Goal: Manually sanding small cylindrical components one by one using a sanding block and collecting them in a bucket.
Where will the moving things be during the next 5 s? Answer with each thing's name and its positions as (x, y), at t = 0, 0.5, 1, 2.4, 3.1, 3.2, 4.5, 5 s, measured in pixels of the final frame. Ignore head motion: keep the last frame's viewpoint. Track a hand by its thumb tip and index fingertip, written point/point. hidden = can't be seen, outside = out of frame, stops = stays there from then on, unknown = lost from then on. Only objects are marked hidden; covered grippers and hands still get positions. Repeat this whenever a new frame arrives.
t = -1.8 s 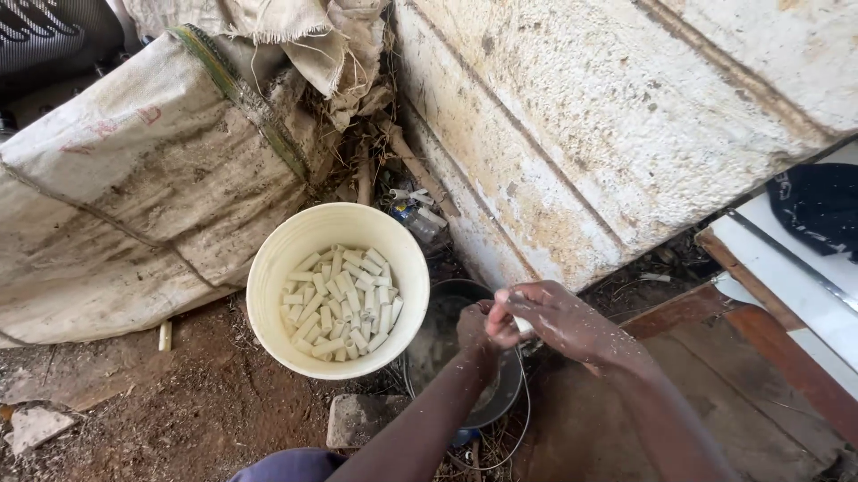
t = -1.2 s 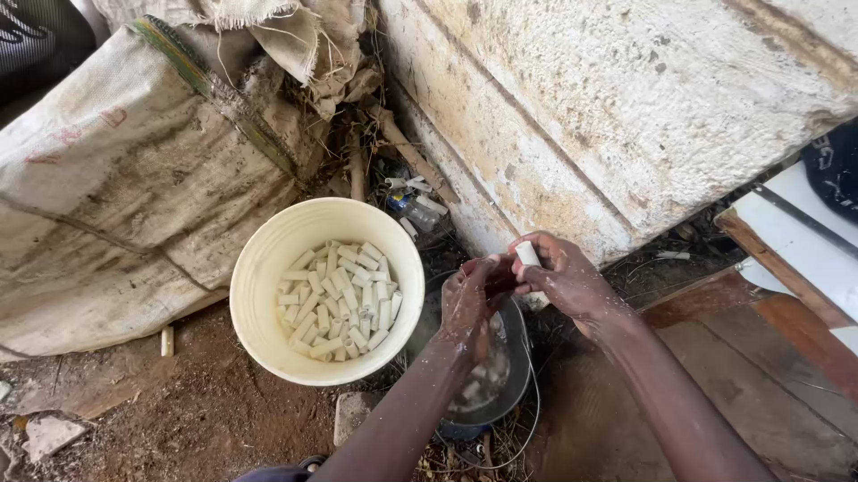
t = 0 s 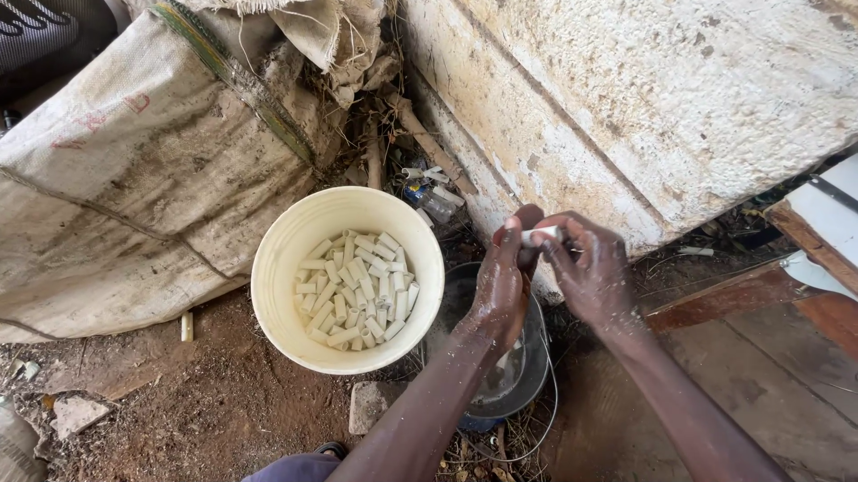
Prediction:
small white hollow cylinder: (540, 236) (527, 248) (528, 263) (552, 227) (531, 229) (524, 238) (538, 232) (536, 221)
dark red sanding block: (524, 233) (511, 238) (512, 250) (498, 234) (497, 240) (496, 238) (509, 254) (500, 238)
left hand: (521, 218)/(526, 217) (504, 233)/(518, 221) (499, 230)/(508, 228) (486, 228)/(470, 231) (492, 238)/(494, 235) (492, 245)/(494, 244) (494, 238)/(504, 235) (500, 220)/(487, 220)
right hand: (543, 230)/(545, 227) (532, 246)/(526, 248) (520, 255)/(515, 261) (555, 227)/(540, 211) (527, 240)/(526, 219) (522, 245)/(520, 229) (529, 234)/(528, 229) (547, 212)/(528, 211)

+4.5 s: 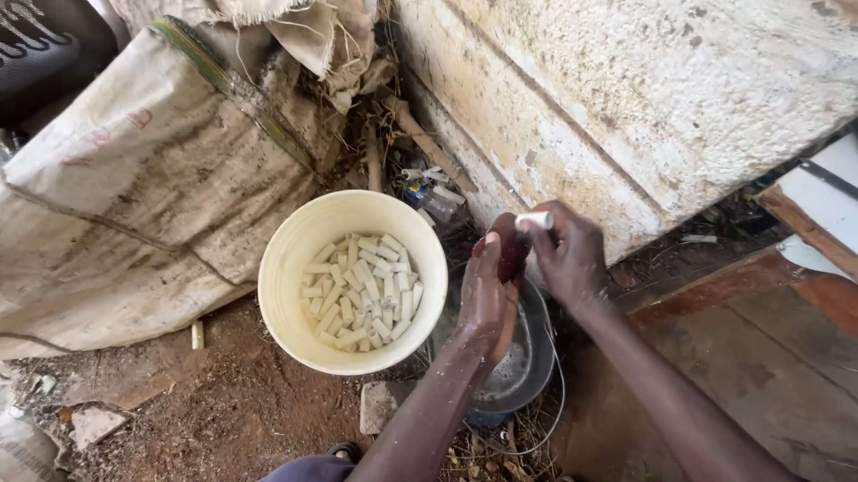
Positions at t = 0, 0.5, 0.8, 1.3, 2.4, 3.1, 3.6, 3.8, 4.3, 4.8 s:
small white hollow cylinder: (534, 221) (531, 210) (517, 215) (504, 248) (526, 220) (559, 200) (552, 207) (540, 207) (537, 218) (550, 208)
dark red sanding block: (505, 244) (495, 228) (484, 219) (490, 224) (501, 221) (512, 230) (502, 230) (498, 227) (506, 232) (507, 235)
left hand: (490, 228)/(500, 225) (494, 209)/(483, 211) (474, 214)/(479, 206) (476, 232)/(481, 231) (487, 221)/(491, 222) (490, 233)/(499, 223) (489, 219)/(498, 213) (489, 213)/(499, 208) (494, 237)/(497, 233) (493, 232)/(505, 226)
right hand: (525, 223)/(524, 218) (541, 200)/(523, 200) (523, 216)/(513, 216) (507, 248)/(501, 241) (533, 212)/(535, 205) (552, 207)/(550, 201) (561, 194)/(541, 195) (548, 208)/(535, 200) (523, 224)/(525, 218) (542, 210)/(543, 204)

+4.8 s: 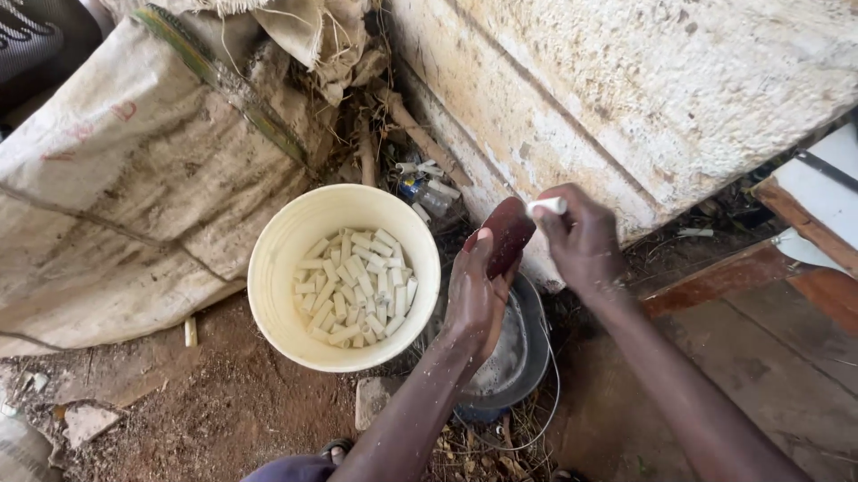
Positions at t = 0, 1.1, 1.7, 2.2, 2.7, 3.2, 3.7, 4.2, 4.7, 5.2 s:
small white hollow cylinder: (547, 206) (525, 211) (532, 218) (523, 219) (536, 197) (532, 200) (525, 215) (532, 217) stops
dark red sanding block: (503, 234) (490, 212) (504, 236) (496, 234) (463, 220) (477, 220) (483, 212) (504, 231) stops
left hand: (488, 231)/(501, 225) (480, 215)/(477, 211) (493, 240)/(501, 222) (485, 236)/(496, 219) (445, 223)/(452, 220) (459, 219)/(467, 217) (469, 213)/(474, 210) (495, 219)/(504, 216) (490, 235)/(503, 228) (491, 226)/(505, 218)
right hand: (539, 208)/(540, 203) (518, 213)/(513, 198) (518, 226)/(516, 224) (507, 233)/(506, 228) (538, 197)/(528, 189) (527, 211)/(523, 190) (524, 225)/(530, 198) (523, 222)/(524, 217) (518, 226)/(520, 225) (513, 226)/(513, 226)

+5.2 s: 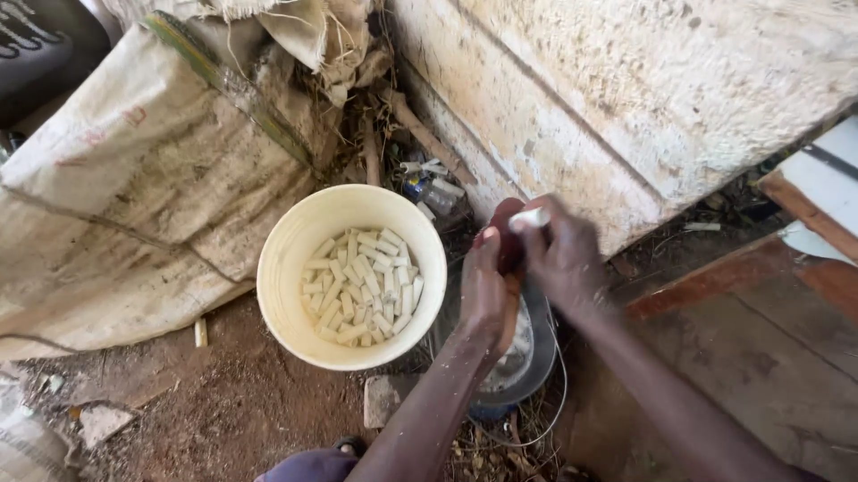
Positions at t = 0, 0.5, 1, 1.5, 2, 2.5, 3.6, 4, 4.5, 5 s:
small white hollow cylinder: (530, 220) (545, 198) (535, 201) (528, 217) (521, 233) (564, 193) (545, 214) (549, 218) (546, 227) (516, 232)
dark red sanding block: (504, 232) (496, 225) (493, 217) (505, 231) (507, 228) (502, 226) (502, 211) (505, 221) stops
left hand: (492, 226)/(506, 217) (472, 228)/(488, 217) (483, 212)/(493, 217) (499, 223)/(510, 226) (491, 236)/(508, 229) (486, 222)/(494, 218) (509, 222)/(509, 203) (502, 227)/(503, 224) (518, 224)/(522, 219) (487, 219)/(513, 220)
right hand: (513, 225)/(514, 225) (555, 195)/(546, 189) (532, 207)/(527, 189) (523, 219)/(529, 221) (516, 226)/(518, 226) (567, 188)/(557, 190) (550, 217)/(539, 197) (548, 217)/(538, 213) (548, 227)/(536, 214) (515, 238)/(516, 231)

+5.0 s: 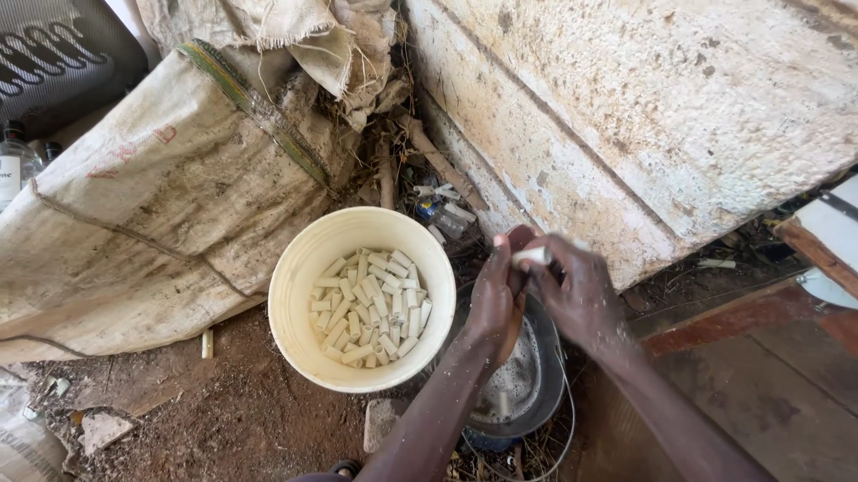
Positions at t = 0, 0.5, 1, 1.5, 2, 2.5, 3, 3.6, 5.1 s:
small white hollow cylinder: (531, 257) (533, 255) (552, 241) (575, 224) (548, 239) (546, 257) (538, 249) (532, 264) (541, 264)
dark red sanding block: (519, 250) (510, 263) (513, 273) (504, 264) (503, 253) (501, 260) (499, 263) (507, 258) (509, 255)
left hand: (503, 242)/(528, 244) (493, 241)/(519, 232) (493, 256)/(518, 243) (477, 245)/(499, 240) (535, 244)/(529, 220) (536, 263)/(532, 241) (508, 273)/(510, 255) (498, 251)/(517, 241) (491, 251)/(505, 241)
right hand: (530, 262)/(531, 256) (520, 269)/(512, 270) (543, 241)/(546, 235) (584, 224)/(568, 212) (553, 240)/(541, 233) (547, 250)/(533, 251) (550, 247)/(534, 240) (519, 273)/(518, 273) (532, 271)/(524, 259)

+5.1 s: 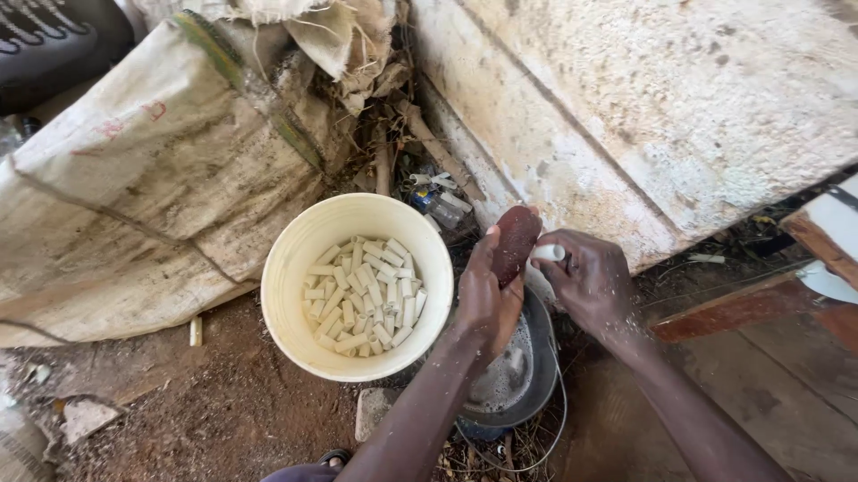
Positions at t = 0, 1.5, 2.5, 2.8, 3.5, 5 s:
small white hollow cylinder: (547, 253) (541, 233) (546, 233) (551, 234) (556, 233) (555, 244)
left hand: (495, 239)/(510, 229) (497, 230)/(514, 226) (501, 232)/(524, 224) (498, 230)/(521, 222) (506, 234)/(525, 221) (517, 238)/(531, 234)
right hand: (537, 260)/(529, 248) (539, 238)/(549, 224) (550, 234)/(556, 223) (548, 241)/(557, 219) (553, 236)/(552, 216) (545, 253)/(541, 251)

